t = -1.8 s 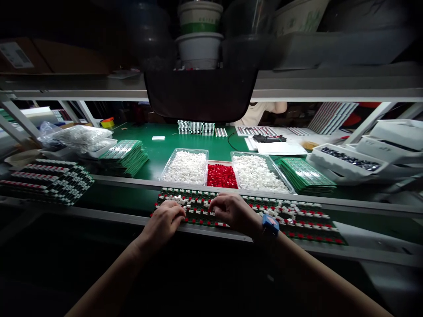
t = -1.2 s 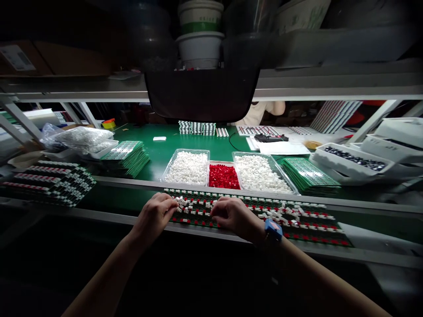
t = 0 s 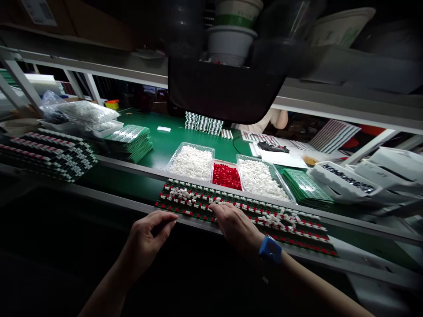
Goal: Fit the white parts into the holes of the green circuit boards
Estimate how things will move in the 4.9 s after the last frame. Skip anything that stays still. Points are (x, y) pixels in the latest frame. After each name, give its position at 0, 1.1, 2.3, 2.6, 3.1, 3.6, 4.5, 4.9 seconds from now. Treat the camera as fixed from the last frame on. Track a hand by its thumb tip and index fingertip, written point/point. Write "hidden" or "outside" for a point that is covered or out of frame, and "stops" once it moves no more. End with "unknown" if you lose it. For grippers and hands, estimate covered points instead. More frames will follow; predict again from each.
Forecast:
small white plastic connector: (176, 220) (161, 220) (162, 205) hidden hidden hidden hidden hidden
small white plastic connector: hidden (187, 193) (193, 198) (196, 200) (206, 206) (210, 217) hidden hidden
small white plastic connector: hidden hidden hidden (171, 192) (175, 191) (176, 215) (170, 227) (163, 206)
left hand: (174, 223)/(177, 220) (159, 221)/(162, 217) (159, 202)/(162, 205) (169, 192)/(171, 194) (174, 192)/(175, 194) (175, 217)/(177, 212) (168, 229)/(170, 225) (163, 206)/(165, 206)
right hand: (222, 216)/(211, 214) (187, 196)/(188, 197) (197, 202)/(191, 202) (201, 204)/(194, 205) (208, 207)/(207, 208) (213, 216)/(211, 218) (192, 202)/(190, 202) (189, 200)/(191, 204)

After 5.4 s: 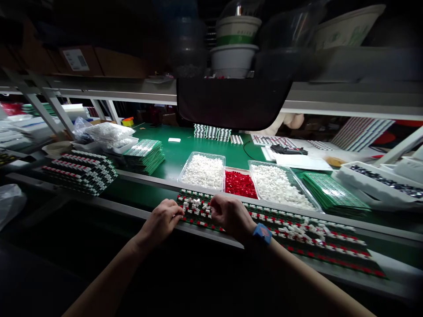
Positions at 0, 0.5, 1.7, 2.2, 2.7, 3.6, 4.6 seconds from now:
small white plastic connector: (211, 208) (215, 215) (217, 225) (217, 222) hidden hidden hidden
small white plastic connector: hidden (184, 205) (189, 215) (189, 234) (184, 231) (187, 216) (188, 214)
small white plastic connector: hidden hidden hidden hidden hidden (202, 202) (215, 222)
left hand: (180, 214)/(184, 217) (183, 207)/(185, 210) (190, 216)/(190, 216) (187, 238)/(191, 236) (183, 236)/(185, 233) (186, 216)/(189, 218) (187, 211)/(188, 214)
right hand: (215, 211)/(210, 209) (220, 218)/(214, 218) (220, 225)/(220, 227) (219, 223)/(219, 222) (211, 207)/(211, 211) (207, 205)/(204, 208) (220, 226)/(214, 227)

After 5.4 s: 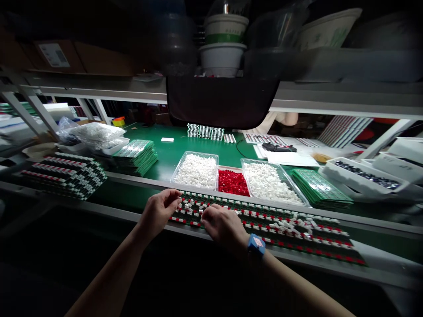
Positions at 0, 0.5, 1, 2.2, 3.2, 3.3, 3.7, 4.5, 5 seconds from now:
small white plastic connector: (180, 197) (178, 227) (179, 237) (184, 224) (190, 221) (191, 219) hidden hidden hidden
small white plastic connector: hidden hidden hidden (196, 209) (207, 212) (209, 208) (219, 203) (211, 203) (211, 204)
small white plastic connector: hidden hidden hidden hidden hidden hidden hidden (192, 209) (192, 245)
left hand: (182, 201)/(182, 198) (176, 230)/(179, 226) (177, 241)/(180, 237) (185, 224)/(185, 223) (188, 220)/(190, 223) (189, 217)/(191, 219) (204, 210)/(205, 212) (191, 216)/(194, 213) (191, 248)/(194, 245)
right hand: (205, 221)/(204, 221) (204, 224)/(206, 226) (205, 226)/(206, 228) (205, 208)/(199, 211) (215, 214)/(208, 216) (215, 211)/(209, 211) (222, 205)/(219, 206) (213, 202)/(213, 204) (214, 203)/(213, 205)

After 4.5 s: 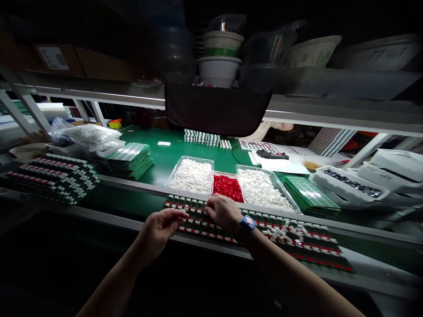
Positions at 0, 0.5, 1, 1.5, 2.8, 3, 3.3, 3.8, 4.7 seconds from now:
small white plastic connector: (186, 215) (185, 252) (177, 259) (174, 259) hidden hidden hidden hidden (162, 245)
left hand: (184, 222)/(188, 219) (183, 255)/(187, 252) (175, 257)/(179, 258) (176, 258)/(178, 252) (166, 265)/(168, 264) (165, 266)/(168, 264) (165, 267)/(168, 266) (165, 268)/(167, 267) (160, 246)/(162, 243)
right hand: (208, 208)/(207, 210) (208, 208)/(207, 211) (208, 208)/(207, 211) (201, 210)/(199, 213) (191, 218)/(191, 220) (192, 218)/(191, 219) (191, 217)/(191, 219) (190, 218)/(191, 220) (186, 207)/(186, 206)

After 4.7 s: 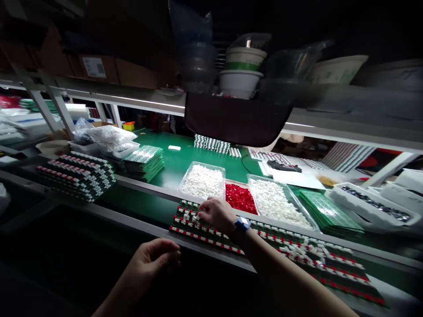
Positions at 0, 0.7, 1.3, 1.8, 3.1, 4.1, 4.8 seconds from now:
small white plastic connector: (178, 251) (183, 203) (184, 206) hidden hidden hidden hidden
small white plastic connector: hidden hidden hidden (190, 209) (183, 219) (189, 207) (191, 208)
small white plastic connector: hidden hidden hidden hidden (190, 215) (199, 209) (212, 214)
left hand: (178, 252)/(178, 249) (183, 203)/(185, 205) (184, 205)/(185, 208) (186, 212)/(190, 214) (183, 222)/(184, 220) (189, 206)/(191, 208) (190, 206)/(191, 210)
right hand: (201, 213)/(200, 213) (210, 207)/(206, 209) (216, 207)/(212, 207) (214, 213)/(210, 211) (199, 217)/(191, 220) (206, 216)/(199, 213) (214, 220)/(210, 217)

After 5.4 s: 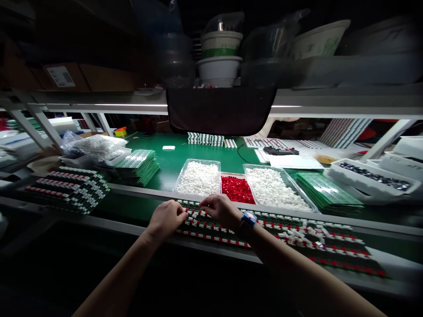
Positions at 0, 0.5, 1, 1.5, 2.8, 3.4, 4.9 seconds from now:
small white plastic connector: (186, 211) (182, 210) (179, 219) (177, 221) (182, 211) (187, 207) (193, 208)
small white plastic connector: hidden hidden hidden hidden (187, 214) (196, 208) (217, 215)
left hand: (185, 213)/(182, 216) (184, 208)/(183, 210) (180, 221)/(181, 218) (178, 220)/(176, 218) (185, 213)/(184, 211) (188, 207)/(189, 208) (191, 206)/(193, 210)
right hand: (203, 208)/(199, 208) (198, 207)/(199, 209) (196, 210)/(196, 214) (190, 218)/(190, 221) (196, 215)/(188, 220) (199, 210)/(198, 209) (219, 217)/(219, 218)

